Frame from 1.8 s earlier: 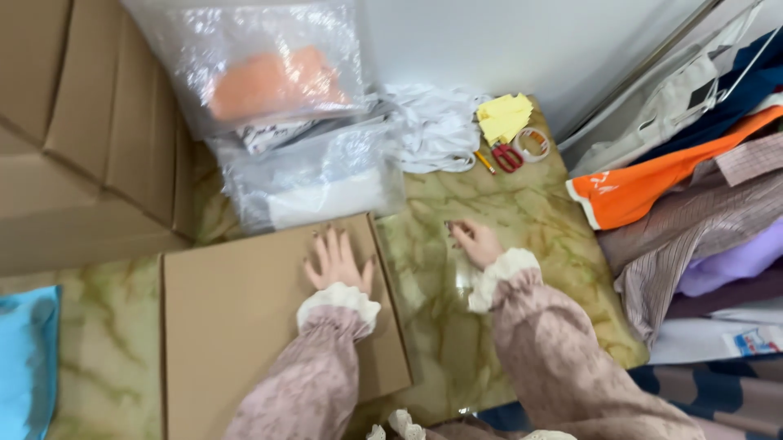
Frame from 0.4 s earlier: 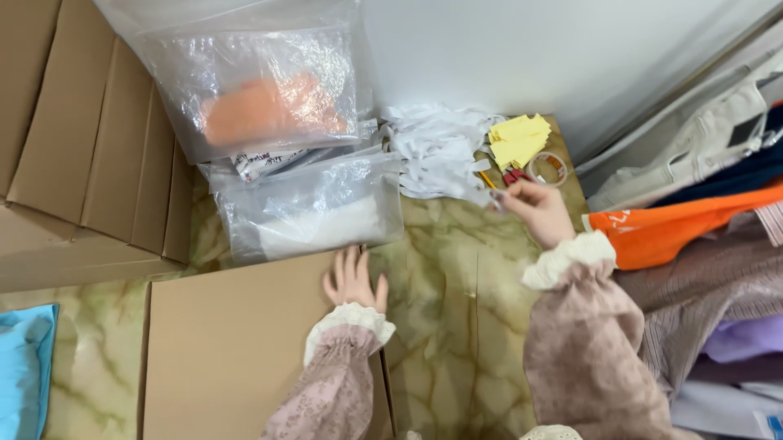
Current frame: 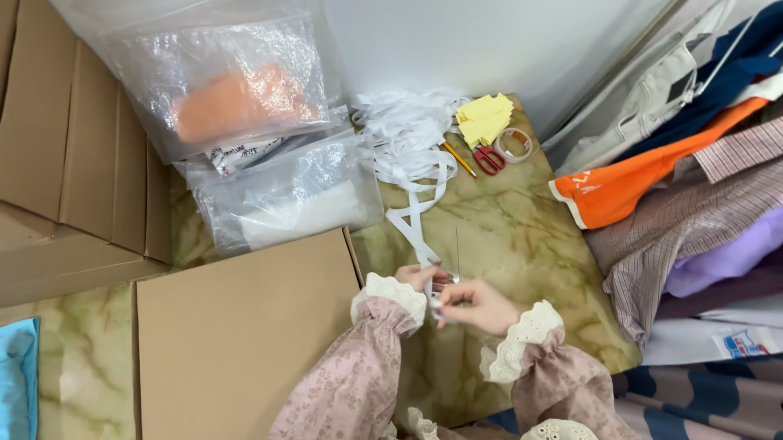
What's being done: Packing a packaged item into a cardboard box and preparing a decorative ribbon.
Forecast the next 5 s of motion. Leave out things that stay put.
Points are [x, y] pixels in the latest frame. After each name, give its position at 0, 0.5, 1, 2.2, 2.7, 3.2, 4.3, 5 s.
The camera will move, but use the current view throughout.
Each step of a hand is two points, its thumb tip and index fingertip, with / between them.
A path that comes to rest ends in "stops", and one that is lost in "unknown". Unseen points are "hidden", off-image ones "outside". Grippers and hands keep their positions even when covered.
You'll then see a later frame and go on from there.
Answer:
long white ribbon: [416, 232] [412, 249] [427, 272] [413, 326] [391, 328] [390, 355] [359, 264] [330, 311]
left hand: [441, 269]/[444, 277] [436, 318]/[441, 332] [401, 333]/[401, 339] [386, 332]/[384, 341] [402, 297]/[410, 307] [375, 329]/[371, 343] [145, 363]/[143, 371] [134, 360]/[145, 370]
right hand: [435, 317]/[433, 316] [437, 255]/[435, 266] [405, 269]/[402, 280] [424, 244]/[413, 259] [381, 391]/[369, 391] [363, 330]/[344, 317] [536, 163]/[551, 182] [481, 216]/[487, 190]

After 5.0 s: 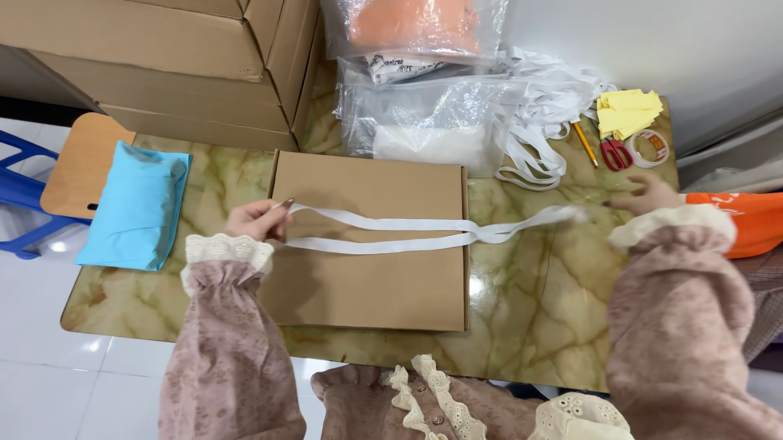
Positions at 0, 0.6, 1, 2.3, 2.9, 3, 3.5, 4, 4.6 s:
long white ribbon: [453, 230] [478, 233] [475, 232] [474, 232] [495, 226] [496, 226] [454, 244] [470, 233] [471, 232]
left hand: [287, 207]/[291, 219] [346, 201]/[355, 202] [354, 202]/[364, 202] [375, 202]/[382, 207] [356, 201]/[364, 212] [362, 199]/[369, 213] [374, 210]/[377, 224] [349, 218]/[352, 232] [349, 218]/[320, 212]
right hand: [607, 202]/[622, 180] [365, 251]/[356, 212] [358, 253]/[352, 240] [371, 244]/[367, 238] [427, 234]/[426, 238] [430, 236]/[431, 242] [445, 218]/[445, 226] [495, 188]/[497, 190] [661, 213]/[653, 217]

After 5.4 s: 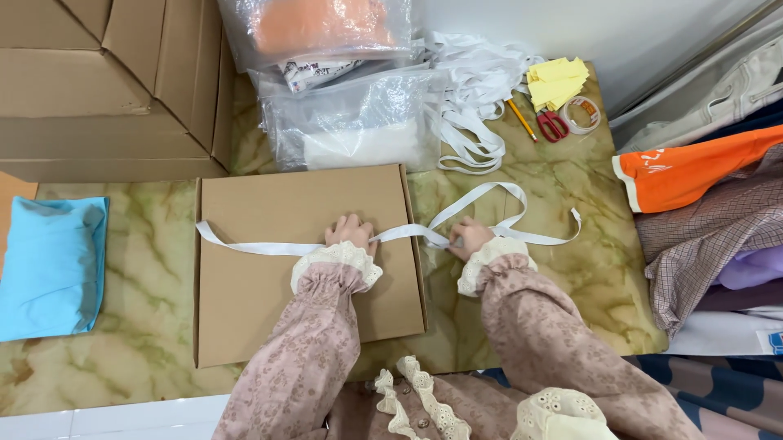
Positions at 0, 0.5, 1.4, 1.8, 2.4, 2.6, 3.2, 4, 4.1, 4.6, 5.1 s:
long white ribbon: [416, 231] [387, 211] [347, 251] [346, 249] [310, 254] [308, 250] [314, 245] [326, 234] [315, 234] [316, 238] [317, 243]
left hand: [375, 243]/[367, 241] [234, 239]/[232, 241] [261, 271]/[251, 248] [268, 262]/[257, 256] [194, 273]/[192, 276] [186, 274]/[184, 278] [182, 267]/[180, 279] [202, 275]/[188, 247] [205, 278]/[196, 248] [187, 260]/[193, 260] [182, 263]/[182, 278]
right hand: [449, 250]/[454, 242] [533, 209]/[534, 207] [433, 238]/[431, 219] [426, 248]/[425, 248] [405, 246]/[404, 244] [406, 241]/[405, 233] [440, 227]/[442, 227] [440, 227]/[443, 231] stops

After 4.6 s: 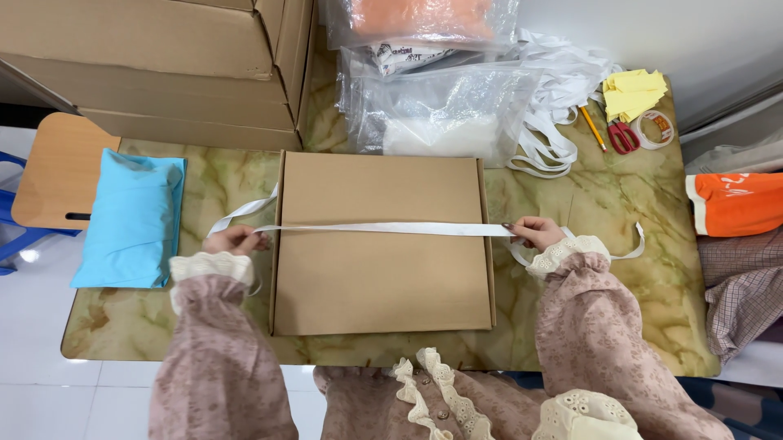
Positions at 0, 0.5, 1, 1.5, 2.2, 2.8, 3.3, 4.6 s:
flat brown cardboard box: [382, 241] [382, 241] [382, 241] [385, 243] [406, 250] [470, 255] [473, 254] [489, 177]
long white ribbon: [384, 227] [384, 233] [383, 233] [386, 234] [405, 237] [466, 242] [471, 241] [483, 213]
left hand: [261, 234]/[267, 235] [255, 237]/[253, 251] [264, 222]/[235, 221] [291, 234]/[284, 246] [320, 232]/[307, 252] [387, 229]/[369, 250] [392, 216]/[373, 238] [336, 178]/[333, 167]
right hand: [509, 228]/[512, 234] [510, 225]/[515, 234] [504, 224]/[516, 212] [488, 226]/[490, 230] [501, 221]/[507, 234] [553, 211]/[567, 233] [540, 192]/[565, 215] [668, 163]/[609, 150]

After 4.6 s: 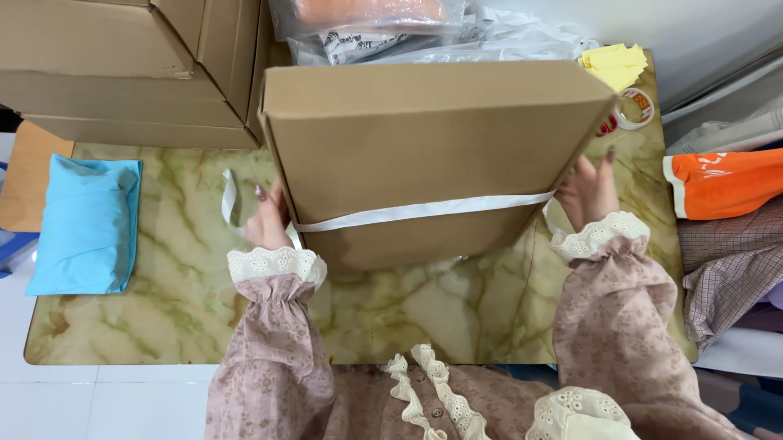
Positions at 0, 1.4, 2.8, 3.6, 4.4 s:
flat brown cardboard box: [426, 171] [434, 269] [429, 261] stops
long white ribbon: [426, 209] [270, 235] [506, 239] [435, 197] [437, 222]
left hand: [268, 178]/[270, 166] [331, 280]/[322, 251] [381, 235]/[378, 214] [413, 212]/[438, 186] [399, 217]/[420, 192]
right hand: [614, 149]/[560, 136] [539, 286]/[562, 240] [491, 220]/[489, 201] [418, 227]/[411, 191] [436, 195]/[435, 227]

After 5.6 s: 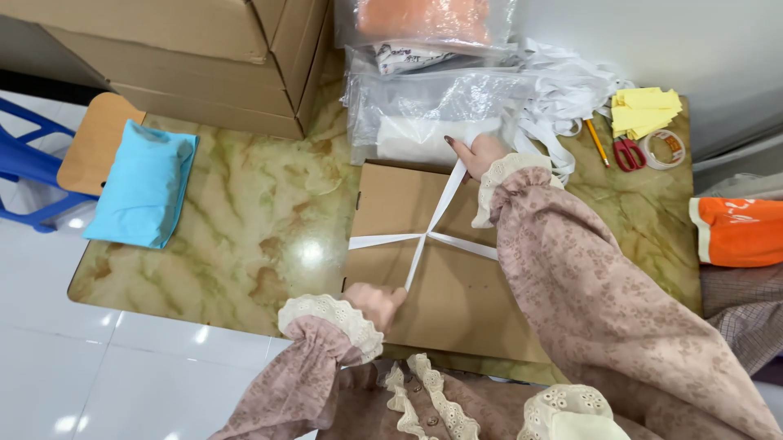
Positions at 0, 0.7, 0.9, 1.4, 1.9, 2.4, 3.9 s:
long white ribbon: [427, 235] [424, 249] [425, 255] [428, 255] [427, 244] [429, 239] [428, 211]
left hand: [393, 312]/[396, 302] [407, 333]/[398, 333] [414, 335]/[401, 333] [405, 324]/[386, 332] [386, 328]/[381, 336] [391, 327]/[384, 333] [457, 255]/[463, 264]
right hand: [448, 144]/[463, 173] [440, 143]/[461, 165] [439, 149]/[446, 161] [435, 185]/[449, 188] [453, 158]/[455, 157] [460, 154]/[462, 152] [568, 179]/[568, 166]

